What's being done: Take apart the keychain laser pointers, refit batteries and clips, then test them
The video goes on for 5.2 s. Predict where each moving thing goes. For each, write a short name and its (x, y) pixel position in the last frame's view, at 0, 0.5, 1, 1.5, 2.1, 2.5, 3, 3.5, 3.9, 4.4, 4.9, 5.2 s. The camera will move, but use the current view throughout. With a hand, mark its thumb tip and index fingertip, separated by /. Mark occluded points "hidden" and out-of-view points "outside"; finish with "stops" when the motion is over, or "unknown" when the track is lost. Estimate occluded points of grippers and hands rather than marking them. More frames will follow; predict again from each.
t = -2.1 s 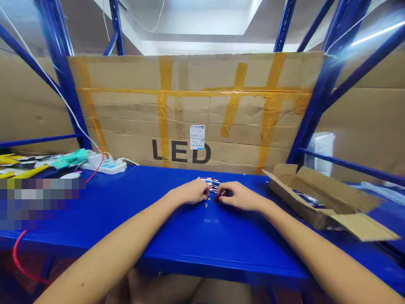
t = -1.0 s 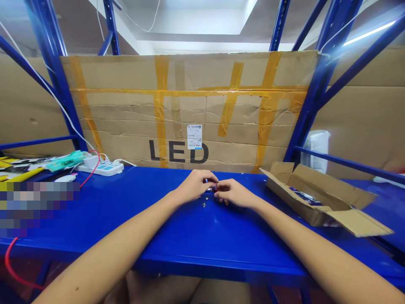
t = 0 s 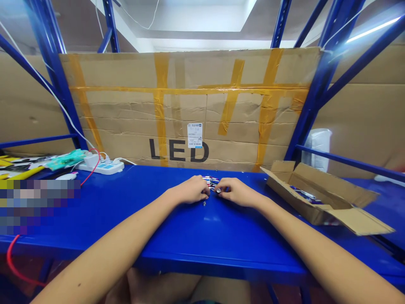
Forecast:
red keychain laser pointer: (218, 191) (220, 189) (218, 189) (217, 191) (217, 190) (217, 189) (220, 189) (216, 186) (219, 183) stops
small silver button battery: (204, 203) (204, 203) (204, 203) (204, 203) (204, 203) (204, 203) (205, 203) (211, 182) hidden hidden hidden hidden
left hand: (206, 197)/(209, 199) (210, 187)/(212, 189) (211, 184)/(216, 185) (197, 195)/(199, 198) (203, 193)/(206, 195) (211, 188)/(213, 190) (204, 204)/(202, 203) (210, 185)/(211, 184) (210, 183)/(212, 184) (215, 186)/(214, 186) stops
right hand: (221, 193)/(215, 194) (220, 193)/(219, 195) (221, 193)/(217, 193) (219, 196)/(220, 199) (218, 197)/(217, 199) (218, 196)/(217, 199) (224, 194)/(220, 194) (218, 191)/(216, 195) (219, 187)/(215, 183) (221, 184)/(219, 188) (220, 184)/(220, 186) (217, 186)/(218, 187)

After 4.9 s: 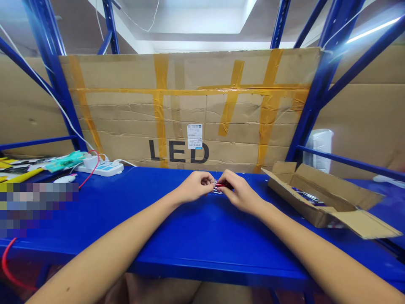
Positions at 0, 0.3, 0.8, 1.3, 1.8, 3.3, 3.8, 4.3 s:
red keychain laser pointer: (220, 184) (219, 185) (219, 185) (223, 190) (224, 185) (227, 190) (221, 182) (211, 173)
left hand: (215, 187)/(214, 188) (216, 187)/(216, 188) (217, 186)/(217, 188) (217, 189)/(220, 192) (216, 186)/(216, 189) (220, 188)/(221, 192) (222, 181)/(222, 179) (210, 167)/(206, 163)
right hand: (220, 186)/(221, 188) (217, 188)/(219, 189) (219, 186)/(220, 192) (219, 185)/(220, 196) (217, 189)/(222, 187) (223, 188)/(228, 188) (221, 178)/(221, 182) (234, 184)/(244, 189)

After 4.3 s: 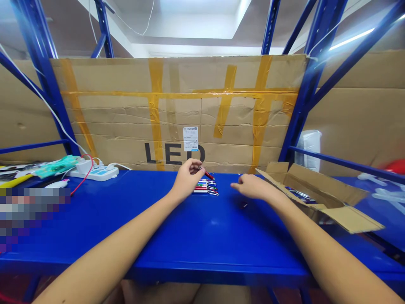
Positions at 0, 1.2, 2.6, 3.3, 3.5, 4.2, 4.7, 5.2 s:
red keychain laser pointer: (208, 175) (213, 187) (211, 185) (209, 183) (207, 181) (212, 181) (219, 178) (220, 179)
left hand: (206, 169)/(203, 165) (214, 188)/(213, 187) (213, 186)/(212, 188) (210, 185)/(211, 187) (207, 183)/(208, 182) (205, 165)/(209, 171) (188, 157)/(204, 167) (188, 157)/(203, 167)
right hand: (230, 185)/(240, 190) (219, 189)/(221, 194) (219, 184)/(219, 188) (218, 183)/(218, 187) (223, 179)/(222, 183) (217, 182)/(217, 188) (221, 179)/(220, 184) (222, 179)/(222, 184)

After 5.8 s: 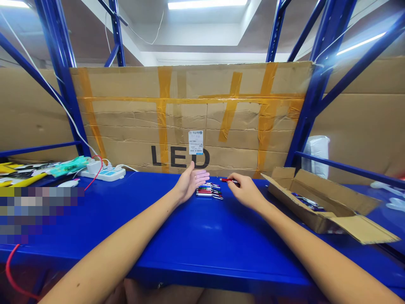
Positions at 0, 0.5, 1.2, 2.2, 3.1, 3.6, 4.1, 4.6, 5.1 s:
red keychain laser pointer: (227, 180) (226, 181) (227, 180) (228, 181) (227, 183) (228, 179) (229, 178) (212, 180) (206, 173)
left hand: (193, 161)/(209, 170) (194, 161)/(209, 170) (195, 163)/(209, 171) (195, 162)/(209, 172) (196, 162)/(210, 172) (195, 162)/(210, 173) (196, 163)/(209, 172) (210, 181)/(210, 179) (200, 173)/(201, 172)
right hand: (229, 182)/(227, 185) (228, 182)/(226, 186) (228, 182)/(226, 186) (229, 181)/(229, 187) (227, 183)/(228, 189) (227, 179)/(227, 185) (228, 179)/(228, 184) (220, 183)/(218, 175) (217, 174)/(215, 176)

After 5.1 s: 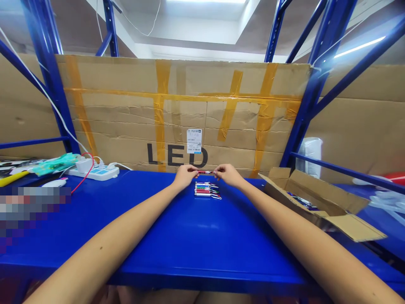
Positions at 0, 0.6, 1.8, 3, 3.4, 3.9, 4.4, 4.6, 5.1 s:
red keychain laser pointer: (204, 172) (204, 180) (202, 181) hidden hidden hidden hidden hidden hidden
white keychain laser pointer: (202, 195) (202, 195) (202, 195) hidden hidden hidden (210, 200) (211, 191) (212, 185)
left hand: (198, 172)/(200, 171) (197, 179)/(200, 178) (184, 181)/(184, 181) (212, 197)/(211, 198) (209, 195)/(209, 194) (208, 199)/(208, 199) (208, 202)/(208, 200) (213, 193)/(209, 191) (212, 185)/(213, 184)
right hand: (215, 173)/(213, 175) (214, 181)/(211, 183) (226, 183)/(225, 182) (225, 189)/(225, 192) (225, 191)/(220, 194) (219, 199)/(216, 202) (221, 203)/(220, 204) (219, 196)/(220, 196) (219, 188)/(220, 194)

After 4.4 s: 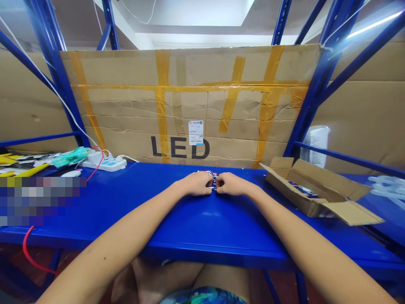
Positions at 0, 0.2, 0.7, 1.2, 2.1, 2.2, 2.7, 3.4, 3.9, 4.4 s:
white keychain laser pointer: (211, 188) (212, 180) (213, 174) (211, 176) (209, 175) (207, 176) (205, 182) (201, 182) (198, 180) (200, 178)
left hand: (209, 190)/(209, 188) (213, 181)/(210, 180) (213, 174)/(214, 174) (210, 176)/(212, 179) (211, 178)/(209, 181) (209, 182)/(207, 184) (204, 188)/(208, 189) (201, 189)/(202, 188) (196, 188)/(199, 188) (201, 185)/(202, 183)
right hand: (222, 191)/(221, 192) (219, 184)/(220, 184) (219, 177)/(220, 182) (218, 181)/(213, 184) (222, 177)/(218, 182) (223, 178)/(219, 183) (223, 181)/(221, 185) (221, 182)/(219, 187) (219, 183)/(218, 189) (214, 181)/(207, 183)

